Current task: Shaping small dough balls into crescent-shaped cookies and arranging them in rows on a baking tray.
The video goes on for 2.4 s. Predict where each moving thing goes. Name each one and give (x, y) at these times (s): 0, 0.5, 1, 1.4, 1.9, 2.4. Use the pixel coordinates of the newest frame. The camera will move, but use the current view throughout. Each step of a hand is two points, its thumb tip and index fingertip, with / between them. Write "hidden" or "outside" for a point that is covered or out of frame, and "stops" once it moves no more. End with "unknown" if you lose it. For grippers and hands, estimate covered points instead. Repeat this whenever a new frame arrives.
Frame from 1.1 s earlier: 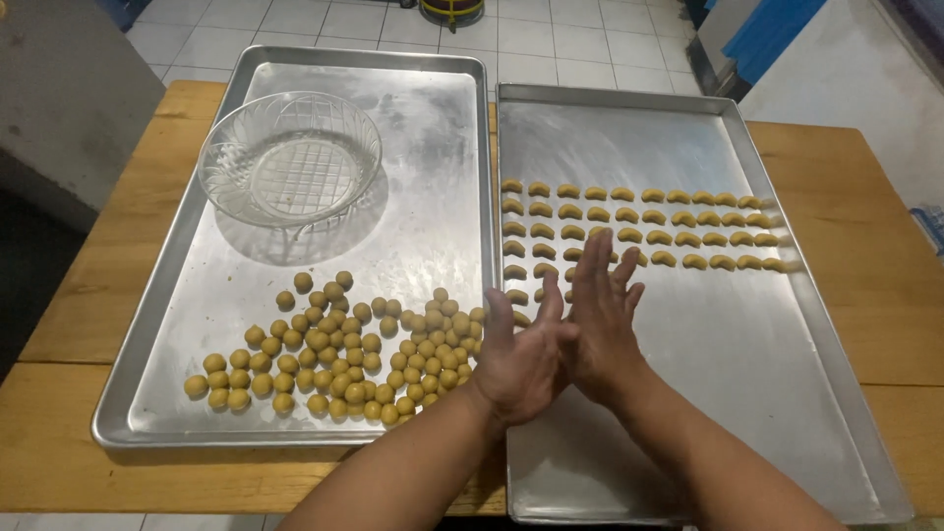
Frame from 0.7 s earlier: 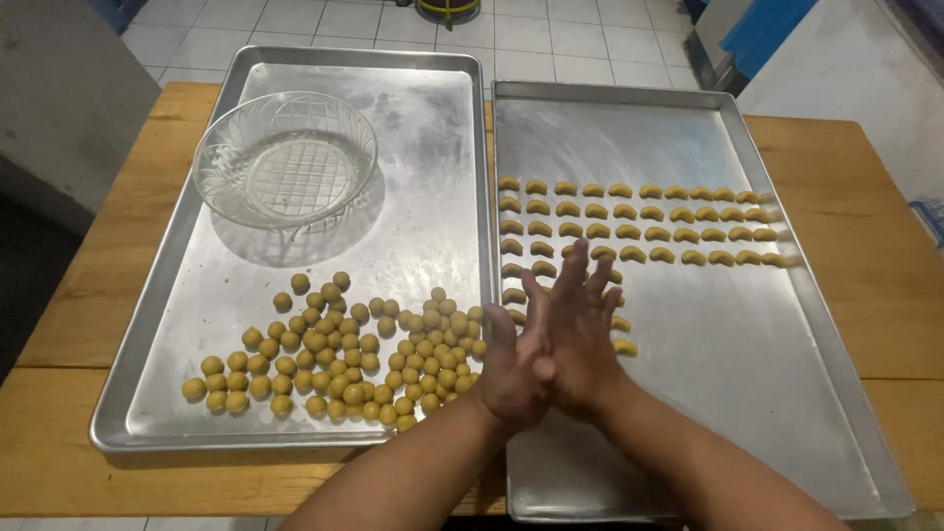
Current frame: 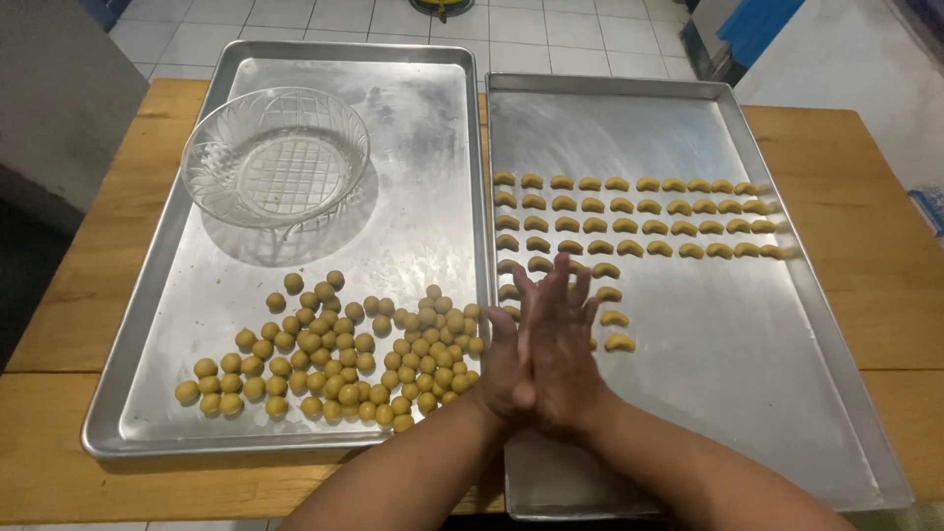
small yellow dough piece: hidden hidden hidden hidden (535, 345) (590, 375)
left hand: (496, 383)/(557, 266) (506, 400)/(553, 270) (481, 309)/(554, 267) (480, 296)/(569, 249) (452, 285)/(533, 261) (598, 286)/(585, 265)
right hand: (543, 323)/(597, 237) (542, 349)/(587, 241) (514, 393)/(542, 278) (525, 349)/(569, 251) (539, 357)/(545, 306) (590, 388)/(586, 370)

